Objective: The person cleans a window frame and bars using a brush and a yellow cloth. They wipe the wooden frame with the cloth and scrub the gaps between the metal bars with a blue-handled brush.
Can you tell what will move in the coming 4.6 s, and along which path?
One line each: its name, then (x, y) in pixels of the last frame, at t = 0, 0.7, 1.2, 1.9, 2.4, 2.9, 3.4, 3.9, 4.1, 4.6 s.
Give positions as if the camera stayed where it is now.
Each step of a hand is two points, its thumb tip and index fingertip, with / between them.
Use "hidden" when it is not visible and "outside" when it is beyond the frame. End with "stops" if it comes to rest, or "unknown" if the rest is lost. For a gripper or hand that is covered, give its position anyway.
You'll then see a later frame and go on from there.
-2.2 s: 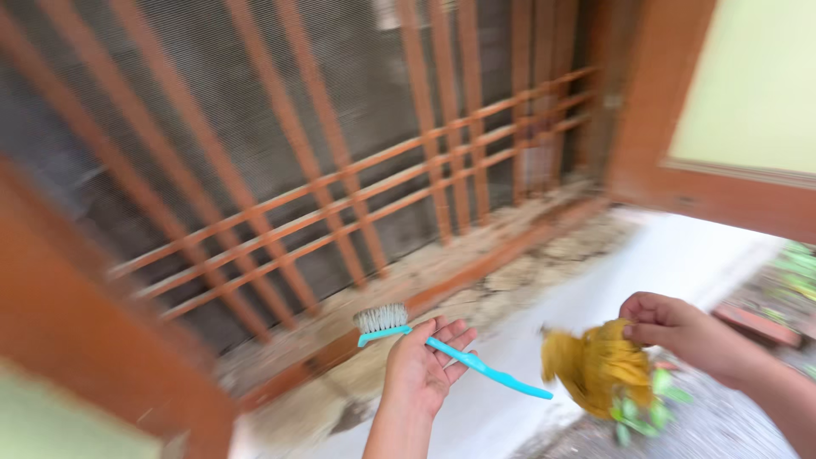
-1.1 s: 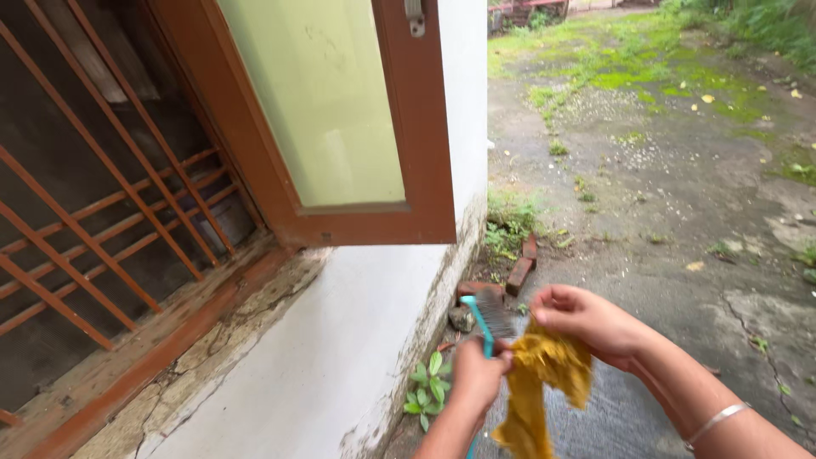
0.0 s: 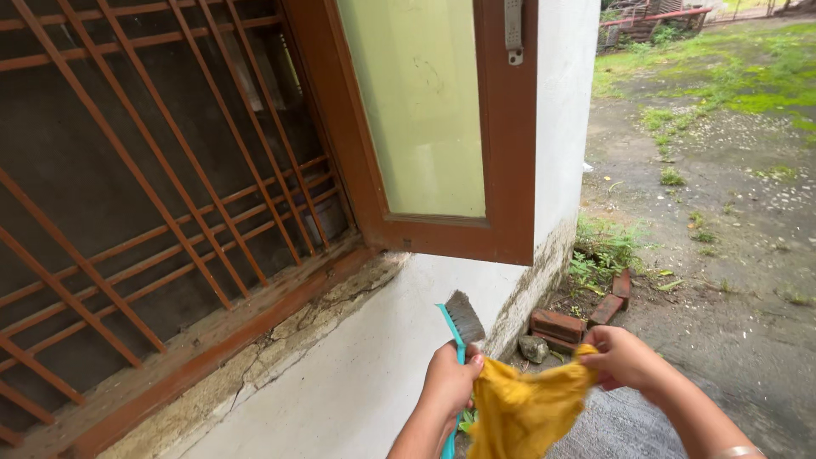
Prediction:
blue-handled brush: (460, 354) (401, 402) outside outside outside outside outside outside outside outside
yellow cloth: (525, 408) (461, 430) outside outside outside outside outside outside outside outside
left hand: (480, 358)/(479, 358) (412, 369)/(414, 375) outside outside outside outside outside outside outside outside
right hand: (576, 357)/(583, 357) (468, 442)/(467, 434) outside outside outside outside outside outside outside outside

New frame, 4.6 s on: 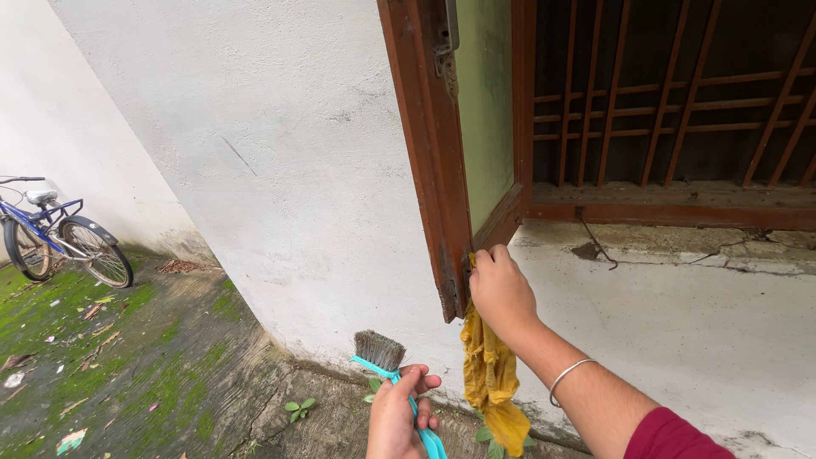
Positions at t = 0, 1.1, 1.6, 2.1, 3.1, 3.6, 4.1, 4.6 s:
blue-handled brush: (402, 386) (540, 355) (627, 294) (728, 217) (697, 191) (705, 151) (714, 149) (685, 172)
yellow cloth: (491, 367) (479, 334) hidden hidden hidden hidden hidden hidden
left hand: (412, 371)/(421, 372) (550, 337)/(561, 340) (629, 283)/(639, 285) (624, 229)/(630, 235) (617, 185)/(613, 164) (620, 168)/(621, 146) (621, 171)/(626, 148) (625, 174)/(627, 156)
right hand: (475, 272)/(478, 264) (585, 379)/(577, 391) (651, 322)/(645, 327) (761, 248)/(761, 235) (745, 220)/(731, 198) (733, 179)/(739, 163) (734, 176)/(737, 172) (706, 197)/(714, 184)

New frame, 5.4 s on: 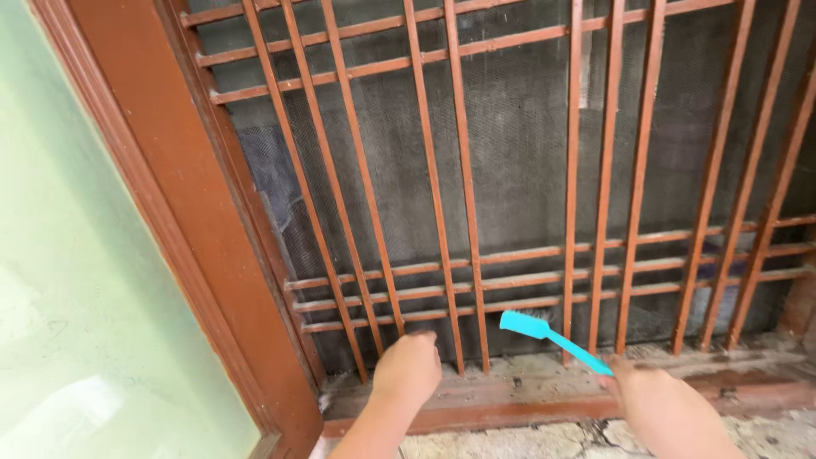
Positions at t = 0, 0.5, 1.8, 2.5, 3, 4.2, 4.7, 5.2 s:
blue-handled brush: (567, 344) (518, 344) (526, 363) (523, 383) (478, 306) (362, 75) (336, 135) (323, 137)
left hand: (427, 358)/(427, 357) (435, 351)/(438, 317) (435, 364)/(446, 322) (441, 353)/(448, 318) (398, 362)/(401, 362) (372, 362)/(375, 363) (294, 292)/(279, 262) (236, 266)/(244, 244)
right hand: (606, 387)/(623, 385) (523, 362)/(524, 388) (545, 393)/(567, 398) (541, 414)/(570, 435) (505, 352)/(526, 356) (404, 126)/(423, 134) (383, 163)/(396, 166) (370, 164)/(376, 164)

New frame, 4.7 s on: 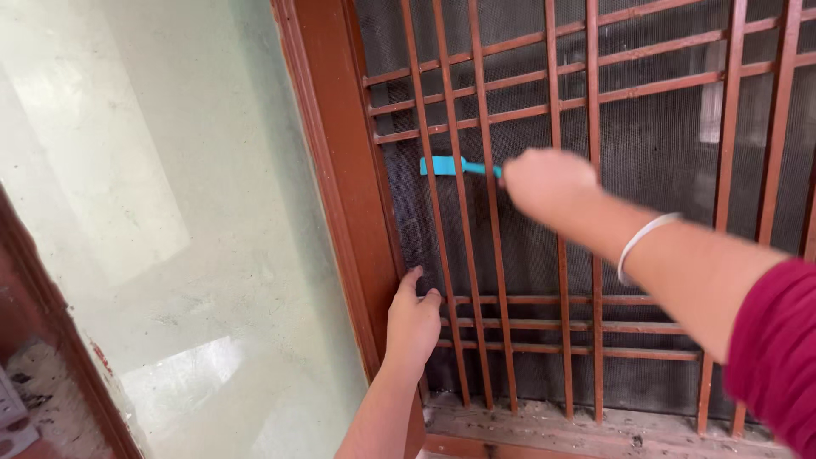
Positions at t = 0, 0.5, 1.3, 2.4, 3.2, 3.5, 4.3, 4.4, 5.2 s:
blue-handled brush: (478, 168) (467, 169) (489, 152) (516, 250) (403, 246) (413, 268) (401, 267) (413, 288) (543, 287)
left hand: (430, 290)/(416, 267) (392, 262)/(391, 249) (399, 284)/(406, 267) (376, 302)/(386, 292) (384, 326)/(397, 319) (379, 326)/(393, 323) (391, 337)/(405, 336) (382, 342)/(396, 338) (430, 284)/(435, 274)
right hand: (516, 192)/(525, 196) (504, 192)/(507, 194) (534, 211)/(542, 210) (558, 294)/(572, 292) (420, 272)/(421, 277) (433, 285)/(441, 282) (415, 274)/(421, 284) (426, 304)/(432, 303) (572, 326)/(580, 320)

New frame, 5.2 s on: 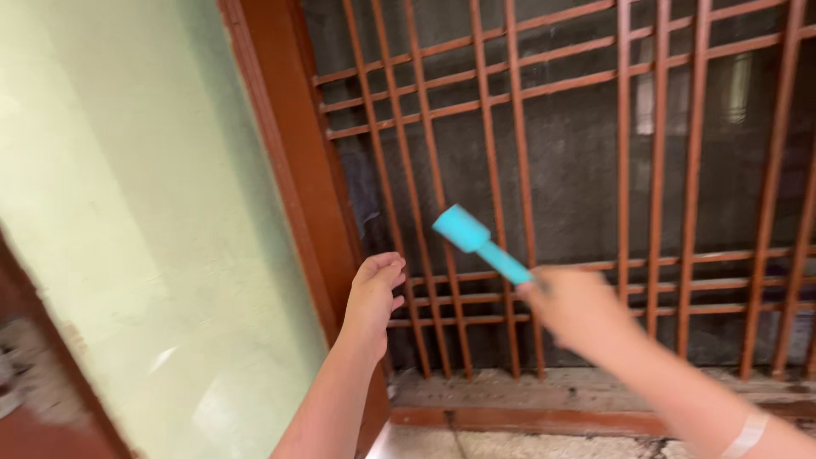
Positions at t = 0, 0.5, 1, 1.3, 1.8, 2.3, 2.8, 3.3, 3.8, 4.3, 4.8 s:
blue-handled brush: (495, 256) (588, 122) (547, 160) (535, 117) (573, 169) (602, 246) (598, 255) (567, 176) (546, 146) (503, 227) (557, 255)
left hand: (396, 264)/(400, 254) (519, 209)/(499, 200) (521, 210)/(520, 200) (518, 217)/(519, 204) (523, 227)/(518, 203) (537, 239)/(520, 204) (534, 245)/(514, 206) (536, 252)/(514, 212) (459, 241)/(457, 240) (415, 278)/(413, 277) (404, 313)/(403, 313)
right hand: (521, 286)/(529, 282) (629, 164)/(639, 161) (585, 184)/(591, 182) (572, 140)/(579, 142) (619, 215)/(624, 209) (618, 273)/(623, 258) (621, 281)/(634, 270) (599, 210)/(611, 214) (577, 179)/(582, 176) (534, 234)/(537, 232) (594, 289)/(617, 302)

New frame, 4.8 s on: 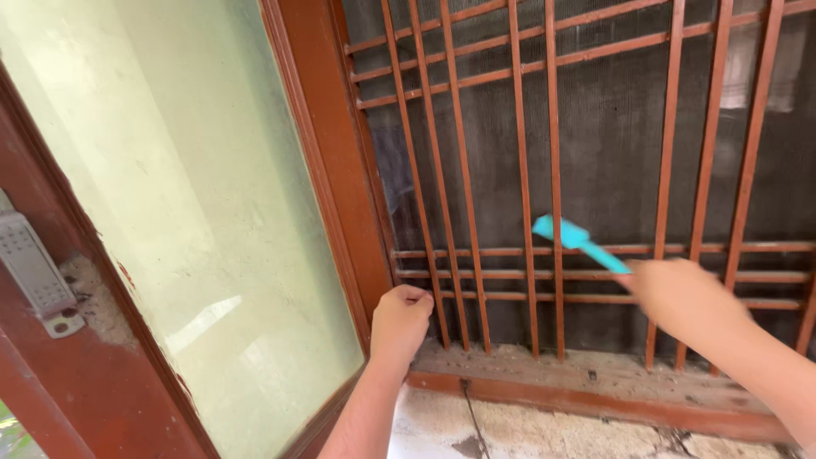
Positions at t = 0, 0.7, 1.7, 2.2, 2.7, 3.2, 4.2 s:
blue-handled brush: (592, 250) (613, 381) (569, 313) (597, 325) (563, 400) (511, 367) (530, 359)
left hand: (427, 293)/(426, 293) (510, 335)/(514, 340) (528, 346)/(532, 351) (515, 347)/(520, 351) (475, 351)/(478, 350) (460, 354)/(467, 356) (429, 355)/(438, 357)
right hand: (628, 288)/(652, 304) (635, 441)/(644, 409) (595, 344)/(601, 338) (615, 367)/(623, 353) (580, 452)/outside (511, 414)/(512, 416) (560, 392)/(569, 404)

